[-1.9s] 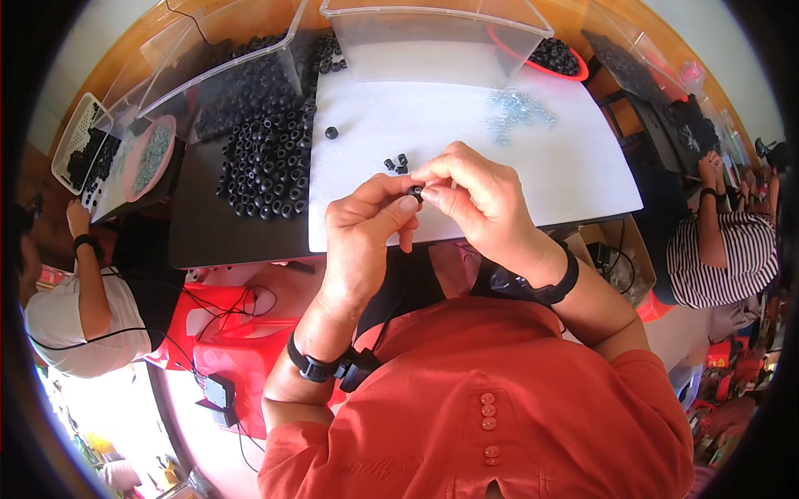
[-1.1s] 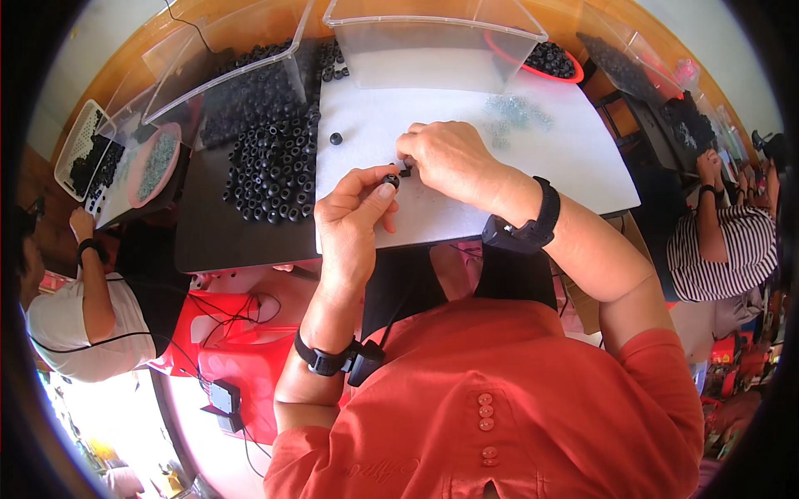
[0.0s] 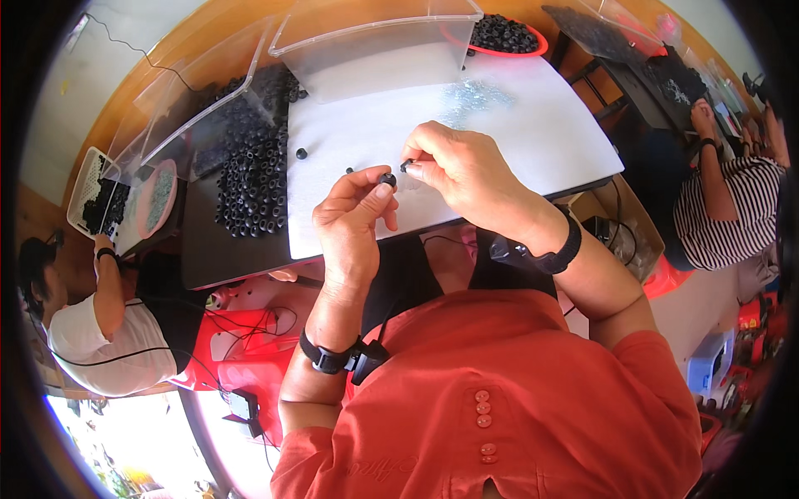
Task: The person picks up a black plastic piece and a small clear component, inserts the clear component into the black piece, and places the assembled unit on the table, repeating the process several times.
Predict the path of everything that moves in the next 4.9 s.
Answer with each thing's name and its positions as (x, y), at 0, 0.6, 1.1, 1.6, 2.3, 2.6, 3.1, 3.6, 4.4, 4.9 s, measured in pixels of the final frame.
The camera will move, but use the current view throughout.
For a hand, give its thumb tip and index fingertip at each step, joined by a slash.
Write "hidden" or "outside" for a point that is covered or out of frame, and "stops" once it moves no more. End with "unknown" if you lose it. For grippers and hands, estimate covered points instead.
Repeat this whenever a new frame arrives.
round black plastic cap: (388, 180) (395, 184) (393, 185) (393, 185) (398, 189) (395, 191) (413, 177) (421, 200) hidden hidden
small black plastic insert: (406, 165) (397, 175) (391, 180) (392, 181) (401, 185) (399, 188) (418, 173) hidden hidden hidden
left hand: (380, 184)/(384, 171) (390, 190)/(394, 175) (386, 186)/(389, 176) (387, 186)/(390, 178) (395, 192)/(394, 183) (390, 191)/(393, 184) (400, 180)/(415, 183) (408, 194)/(418, 198) (214, 80)/(216, 92) (313, 176)/(312, 167)
right hand: (415, 164)/(416, 157) (411, 183)/(409, 169) (396, 174)/(396, 173) (399, 175)/(401, 175) (411, 186)/(413, 181) (408, 200)/(411, 187) (412, 185)/(425, 171) (411, 204)/(426, 190) (443, 151)/(444, 149) (443, 157)/(437, 152)

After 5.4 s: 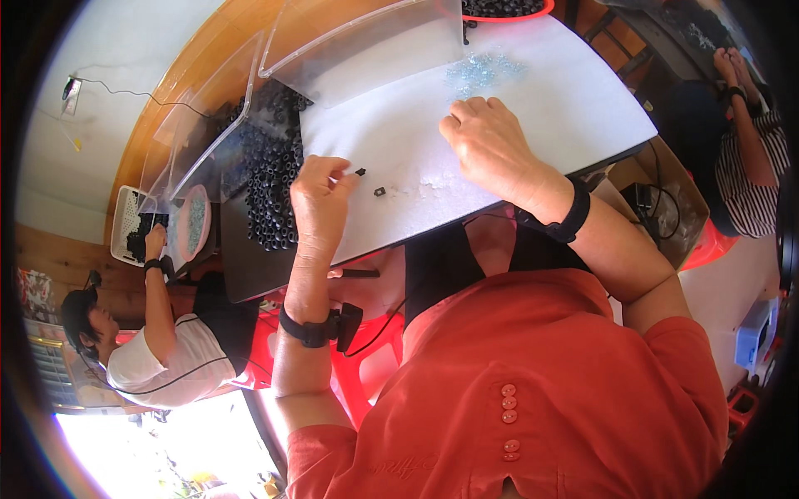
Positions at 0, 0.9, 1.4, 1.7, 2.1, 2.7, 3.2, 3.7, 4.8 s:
round black plastic cap: (316, 164) (317, 167) (323, 183) (327, 194) stops
small clear silvery component: hidden hidden (460, 140) (449, 149) (448, 140) (446, 146) (437, 149) (438, 151) (456, 134)
left hand: (350, 180)/(347, 168) (322, 170)/(315, 157) (369, 184)/(365, 170) (447, 159)/(443, 145) (447, 153)/(444, 153) (446, 155)/(435, 154) (443, 155)/(433, 152) (446, 158)/(436, 153) (428, 141)/(426, 141)
right hand: (461, 140)/(460, 139) (464, 138)/(452, 137) (464, 134)/(455, 120) (458, 139)/(449, 124) (453, 128)/(448, 118) (450, 129)/(444, 121) (446, 145)/(446, 143) (448, 146)/(437, 141) (459, 135)/(457, 120)

